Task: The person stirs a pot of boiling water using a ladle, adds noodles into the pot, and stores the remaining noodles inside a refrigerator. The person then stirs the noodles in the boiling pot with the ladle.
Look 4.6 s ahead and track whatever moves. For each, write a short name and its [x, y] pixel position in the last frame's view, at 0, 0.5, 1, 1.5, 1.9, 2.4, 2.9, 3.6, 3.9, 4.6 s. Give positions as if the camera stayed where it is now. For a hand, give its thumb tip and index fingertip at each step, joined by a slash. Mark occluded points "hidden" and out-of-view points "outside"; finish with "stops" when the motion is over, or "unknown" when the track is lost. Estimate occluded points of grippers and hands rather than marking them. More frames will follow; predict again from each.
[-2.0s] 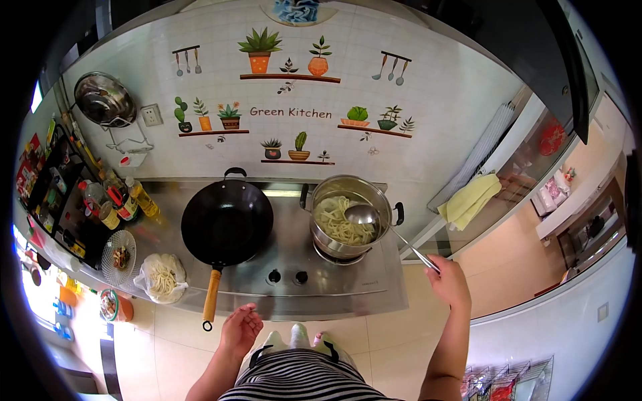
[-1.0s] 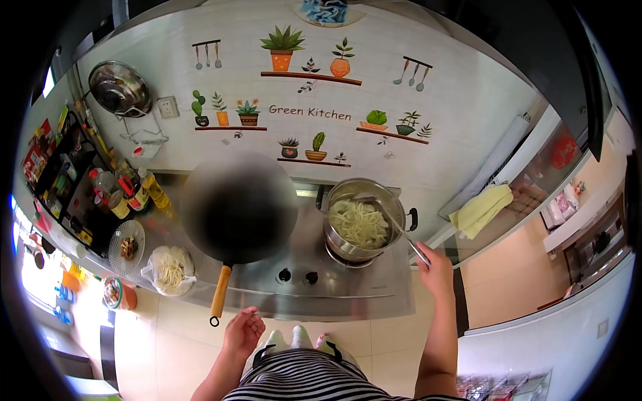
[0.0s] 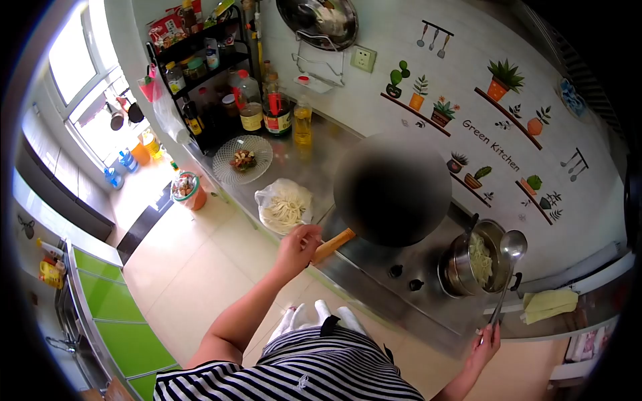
steel ladle: [509, 269] [510, 277] [512, 277] [519, 290] [502, 292] [497, 262] [524, 280] [499, 291] [491, 269] [520, 278]
left hand: [320, 241]/[319, 230] [306, 246]/[308, 229] [332, 299]/[340, 294] [385, 311]/[390, 303] [386, 310]/[388, 302] [389, 306]/[393, 298] [386, 309]/[390, 302] [385, 315]/[389, 306] [384, 318]/[389, 308] [385, 313]/[387, 311]
right hand: [489, 325]/[494, 318] [487, 331]/[493, 324] [515, 332]/[522, 319] [543, 310]/[539, 301] [519, 311]/[517, 302] [506, 298]/[508, 287] [537, 317]/[539, 306] [511, 311]/[511, 301] [495, 303]/[496, 291] [516, 322]/[524, 310]

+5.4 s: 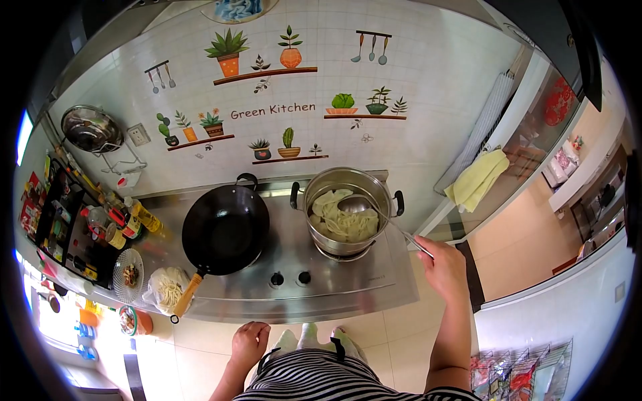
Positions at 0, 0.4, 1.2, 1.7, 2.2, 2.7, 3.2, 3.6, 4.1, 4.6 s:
steel ladle: [377, 213] [374, 215] [355, 210] [346, 221] [345, 222] [370, 212] [357, 209] [357, 218] [377, 209] [386, 209]
right hand: [421, 254]/[419, 238] [413, 252]/[412, 237] [389, 241]/[388, 227] [389, 249]/[385, 237] [387, 255]/[383, 242] [410, 248]/[406, 234] [395, 241]/[389, 227] [398, 245]/[388, 235] [423, 248]/[416, 235] [433, 249]/[426, 235]

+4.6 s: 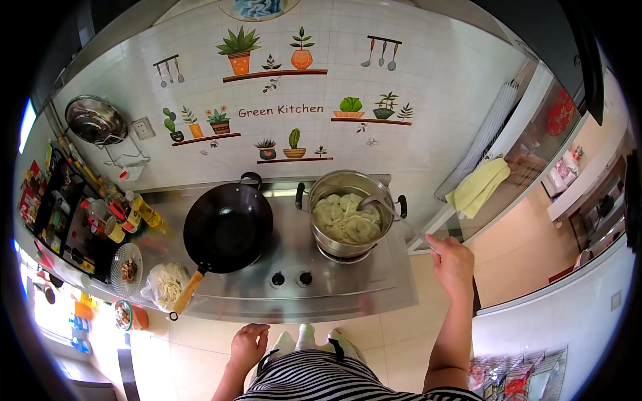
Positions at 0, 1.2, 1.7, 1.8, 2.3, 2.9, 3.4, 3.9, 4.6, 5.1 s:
steel ladle: [391, 213] [393, 228] [364, 240] [354, 237] [356, 202] [383, 238] [345, 229] [373, 206] [406, 242] [399, 249]
right hand: [435, 253]/[430, 239] [446, 237]/[433, 229] [403, 248]/[396, 239] [393, 251]/[386, 241] [388, 236]/[384, 222] [433, 252]/[428, 240] [383, 248]/[379, 237] [409, 263]/[411, 250] [414, 277]/[416, 273] [403, 288]/[411, 275]

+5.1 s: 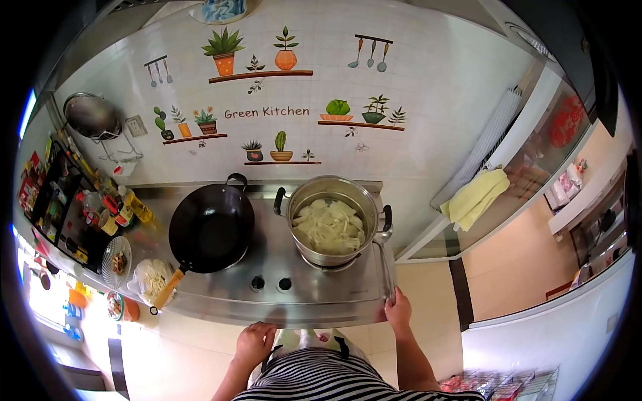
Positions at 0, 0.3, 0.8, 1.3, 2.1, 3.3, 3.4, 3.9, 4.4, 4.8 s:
steel ladle: [384, 260] [383, 260] [369, 283] [369, 283] [369, 283] hidden hidden hidden hidden hidden
plastic bag of raw noodles: [154, 281] [154, 281] [154, 281] [154, 281] [141, 276] [72, 345] [69, 346] hidden hidden hidden
left hand: [274, 331]/[274, 330] [274, 336]/[274, 333] [209, 352]/[211, 347] [149, 356]/[150, 352] [134, 289]/[133, 283] [68, 343]/[65, 340] [65, 345]/[62, 343] unknown
right hand: [387, 300]/[396, 288] [382, 303]/[391, 289] [313, 310]/[307, 303] [135, 334]/[131, 330] [143, 280]/[142, 277] [64, 328]/[62, 325] [69, 329]/[70, 328] unknown

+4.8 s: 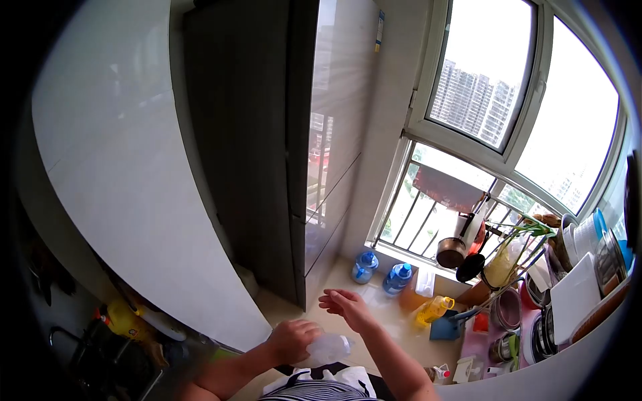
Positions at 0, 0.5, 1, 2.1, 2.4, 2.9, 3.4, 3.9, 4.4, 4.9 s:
plastic bag of raw noodles: [321, 349] [271, 328] [283, 289] [357, 198] [358, 196] [313, 195] [335, 124] [328, 39] [312, 38] [309, 38]
upper refrigerator door: [339, 105] [338, 92] [342, 98] [429, 102] [421, 95] stops
left hand: [312, 347]/[319, 336] [276, 330]/[265, 320] [271, 299]/[270, 283] [340, 212]/[345, 202] [347, 209]/[345, 201] [334, 216]/[335, 206] [327, 183]/[331, 160] [302, 152]/[300, 143] stops
right hand: [333, 291]/[324, 290] [296, 199]/[325, 181] [308, 212]/[336, 189] [383, 252]/[374, 249] [344, 235]/[335, 228] [315, 213]/[311, 209] [337, 130]/[337, 126] [336, 36]/[336, 38] [323, 28]/[325, 32] [330, 30]/[335, 37]

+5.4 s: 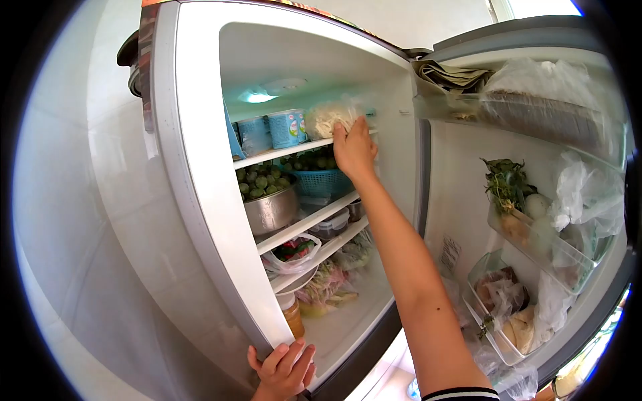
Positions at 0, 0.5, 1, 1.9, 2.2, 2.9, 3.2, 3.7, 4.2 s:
upper refrigerator door: [522, 195] [522, 195] [522, 195] [458, 217] [379, 231] hidden hidden hidden hidden
left hand: [312, 362]/[310, 350] [307, 362]/[310, 353] [322, 391]/[332, 380] unknown
right hand: [338, 126]/[362, 117] [340, 143]/[360, 128] [451, 369]/[454, 352] outside outside unknown

